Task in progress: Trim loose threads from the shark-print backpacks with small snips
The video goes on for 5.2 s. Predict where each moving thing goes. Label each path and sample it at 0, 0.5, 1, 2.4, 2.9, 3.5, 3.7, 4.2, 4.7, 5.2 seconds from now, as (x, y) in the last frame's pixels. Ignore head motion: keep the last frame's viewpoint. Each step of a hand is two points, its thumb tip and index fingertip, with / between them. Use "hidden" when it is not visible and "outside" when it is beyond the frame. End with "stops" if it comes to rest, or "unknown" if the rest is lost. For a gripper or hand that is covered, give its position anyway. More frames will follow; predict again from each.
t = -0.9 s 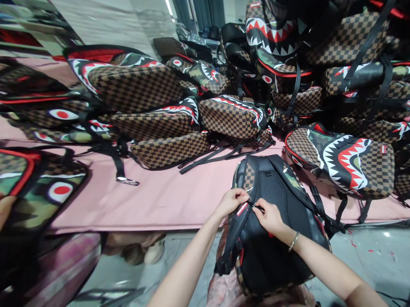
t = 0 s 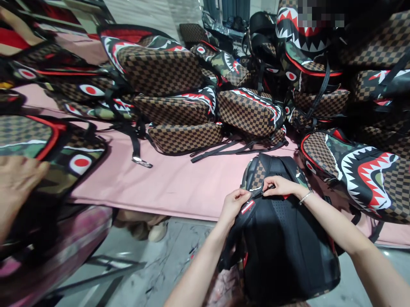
small black thread snips: (266, 188) (266, 186) (257, 193) (253, 197) (265, 193) (263, 195) (263, 195) (263, 195) (261, 197) (256, 203)
small red cloth scrap: (286, 196) (285, 192) (276, 198) (272, 202) (270, 200) (271, 205) (270, 204) (271, 204) (272, 206) (270, 210)
left hand: (252, 195)/(250, 196) (252, 195)/(250, 197) (251, 194)/(250, 196) (237, 196)/(237, 200) (226, 213)/(224, 205) (241, 225)/(240, 210) (242, 225)/(241, 211) (242, 224)/(240, 210) (243, 225)/(240, 210) (246, 225)/(242, 209)
right hand: (264, 196)/(265, 193) (263, 195)/(263, 192) (255, 202)/(256, 199) (248, 208)/(253, 204) (267, 194)/(266, 191) (264, 198)/(263, 194) (263, 198)/(262, 193) (263, 196)/(263, 195) (260, 200)/(260, 197) (258, 206)/(257, 202)

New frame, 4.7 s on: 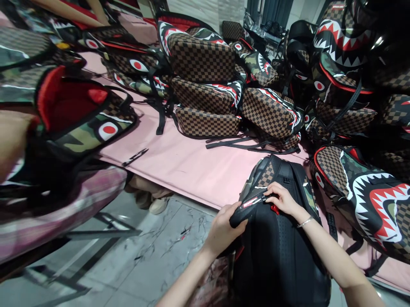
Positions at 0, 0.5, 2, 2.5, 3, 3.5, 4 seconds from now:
shark-print checkered backpack with black back: (281, 234) (280, 236) (282, 234) (277, 234) (277, 232) (251, 228) (252, 230)
small black thread snips: (266, 197) (261, 201) (272, 221) (360, 257) (350, 274) (308, 273) (304, 300)
small red cloth scrap: (275, 209) (273, 212) hidden (357, 293) outside outside outside
left hand: (244, 220)/(243, 204) (247, 221)/(246, 204) (265, 224)/(255, 207) unknown
right hand: (265, 200)/(265, 197) (262, 205)/(261, 201) (277, 226)/(274, 222) (355, 256)/(353, 253) (336, 281)/(329, 262) (297, 279)/(285, 269) (300, 306)/(288, 278)

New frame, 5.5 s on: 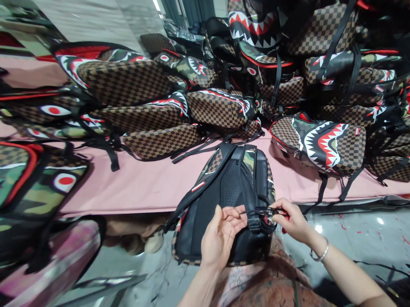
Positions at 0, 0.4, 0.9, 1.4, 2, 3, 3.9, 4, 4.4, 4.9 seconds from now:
small black thread snips: (273, 211) (258, 228) (248, 229) (259, 203) (253, 203) (253, 211) (257, 203) (252, 202) stops
small red cloth scrap: hidden hidden (280, 224) hidden hidden hidden (262, 220) (261, 221) hidden hidden
left hand: (224, 205)/(236, 217) (243, 204)/(239, 209) (235, 204)/(225, 194) (239, 202)/(233, 194) (239, 202)/(231, 193) (235, 203)/(240, 198) (231, 208)/(231, 203) (231, 212)/(231, 205) (239, 216)/(239, 211) (234, 214)/(235, 208)
right hand: (274, 214)/(271, 211) (257, 230)/(254, 228) (252, 225)/(250, 229) (263, 204)/(262, 201) (257, 204)/(258, 203) (245, 213)/(244, 211) (260, 204)/(257, 200) (256, 206)/(253, 203) (253, 209)/(250, 204) (256, 209)/(254, 204)

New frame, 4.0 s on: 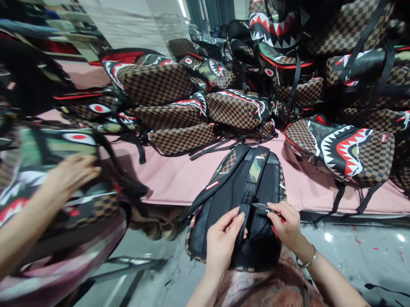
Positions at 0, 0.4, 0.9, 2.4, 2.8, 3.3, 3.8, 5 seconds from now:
small black thread snips: (265, 208) (262, 212) (264, 211) (262, 216) (263, 218) (289, 211) (266, 223) (269, 201)
small red cloth scrap: (274, 229) hidden hidden (278, 223) (279, 221) (297, 230) (273, 227) (280, 232)
left hand: (245, 216)/(244, 209) (252, 222)/(252, 215) (247, 219)/(248, 212) (249, 229)/(240, 231) (251, 225)/(245, 237) (255, 245)/(253, 231) (247, 229)/(242, 208) (245, 203)/(237, 193)
right hand: (270, 213)/(266, 209) (266, 215)/(263, 209) (270, 216)/(267, 210) (264, 220)/(261, 214) (265, 220)/(263, 218) (282, 211)/(289, 216) (258, 229)/(257, 224) (262, 211)/(262, 208)

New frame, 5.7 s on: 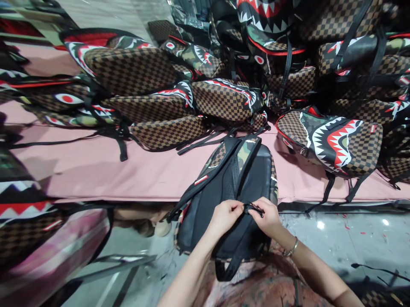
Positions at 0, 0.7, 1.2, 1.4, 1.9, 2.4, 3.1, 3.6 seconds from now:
small black thread snips: (256, 208) (265, 202) (266, 206) (266, 207) (268, 211) (266, 213) (267, 213) (270, 211)
right hand: (251, 209)/(250, 210) (257, 210)/(260, 205) unknown

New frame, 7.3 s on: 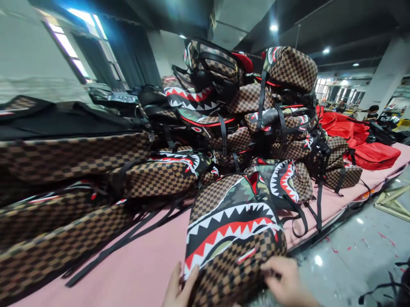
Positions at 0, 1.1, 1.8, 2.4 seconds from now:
shark-print checkered backpack with black back: (232, 240) outside outside outside
small black thread snips: hidden (258, 250) (234, 240) (246, 223)
left hand: (193, 265)/(179, 262) outside outside outside
right hand: (265, 275)/(259, 276) (259, 254)/(252, 257) (234, 244)/(232, 241) (236, 228)/(234, 230)

